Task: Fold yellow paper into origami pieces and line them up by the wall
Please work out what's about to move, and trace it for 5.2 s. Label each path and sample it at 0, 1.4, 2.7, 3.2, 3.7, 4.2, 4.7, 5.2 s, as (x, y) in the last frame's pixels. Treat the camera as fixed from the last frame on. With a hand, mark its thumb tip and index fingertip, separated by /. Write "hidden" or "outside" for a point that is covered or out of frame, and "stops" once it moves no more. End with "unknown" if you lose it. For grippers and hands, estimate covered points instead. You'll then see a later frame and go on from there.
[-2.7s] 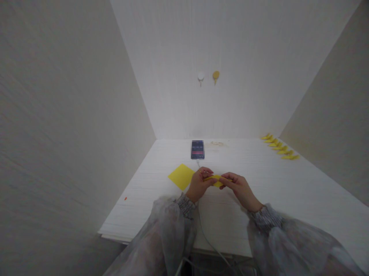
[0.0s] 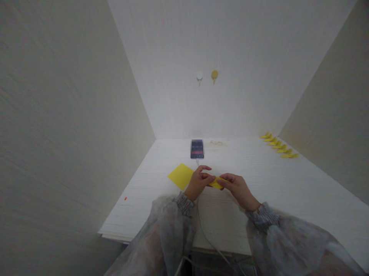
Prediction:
right hand: (218, 179)/(217, 182) (220, 180)/(220, 174) (223, 173)/(217, 174) (220, 177)/(220, 184) (217, 181)/(217, 183) (223, 184)/(217, 184) (220, 186)/(217, 186) (219, 184)/(217, 185)

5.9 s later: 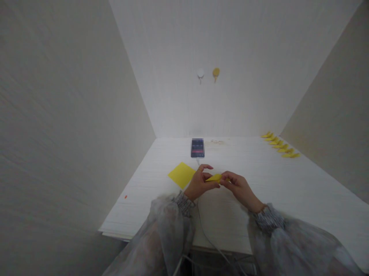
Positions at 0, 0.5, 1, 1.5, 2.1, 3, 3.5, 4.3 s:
right hand: (221, 180)/(223, 183) (221, 180)/(221, 182) (220, 182)/(219, 183) (222, 185)/(216, 186) (227, 185)/(219, 182) (227, 186)/(220, 183) (225, 186)/(218, 184) (221, 185)/(217, 185)

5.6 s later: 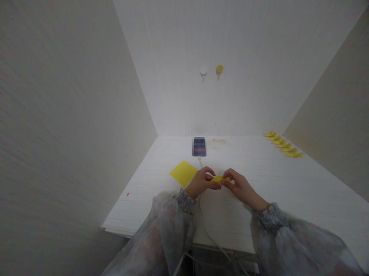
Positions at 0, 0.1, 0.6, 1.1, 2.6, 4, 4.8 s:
left hand: (221, 185)/(214, 176) (221, 186)/(214, 176) (219, 183)/(211, 173) (219, 183)/(212, 174) (219, 180)/(215, 173) stops
right hand: (222, 181)/(224, 179) (222, 180)/(225, 179) (221, 178)/(222, 172) (221, 180)/(222, 172) (223, 174)/(225, 175) (223, 178)/(223, 178) (223, 178)/(221, 179)

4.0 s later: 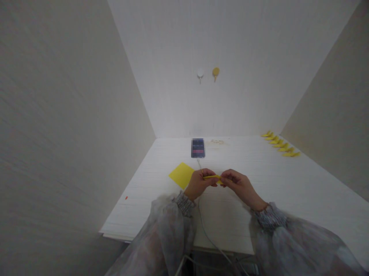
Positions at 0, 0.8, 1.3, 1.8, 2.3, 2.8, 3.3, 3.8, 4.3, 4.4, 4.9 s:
left hand: (219, 179)/(216, 178) (218, 179)/(215, 177) (219, 180)/(216, 174) (217, 178)/(211, 171) (216, 178)/(211, 171) (217, 177)/(211, 172) (216, 176)/(212, 171) (217, 176)/(209, 168) (216, 173)/(212, 164) (215, 172)/(212, 164) (219, 180)/(210, 165)

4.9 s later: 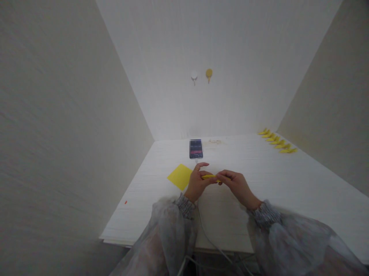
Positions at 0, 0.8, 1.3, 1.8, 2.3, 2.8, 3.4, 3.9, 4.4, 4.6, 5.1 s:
partly folded yellow origami paper: (213, 177) (212, 174) (214, 175) (218, 168) (214, 173) (214, 176) (214, 177) stops
left hand: (217, 179)/(208, 166) (214, 175)/(203, 165) (216, 175)/(205, 166) (214, 172)/(212, 170) (214, 175)/(209, 168) (213, 177)/(210, 172) stops
right hand: (219, 175)/(216, 179) (218, 174)/(219, 171) (220, 171)/(219, 175) (217, 172)/(217, 169) (216, 174)/(217, 166) (215, 176)/(217, 172) (216, 177)/(217, 172) (216, 176)/(217, 175) (217, 177)/(217, 178) (217, 177)/(217, 177) (217, 175)/(217, 173)

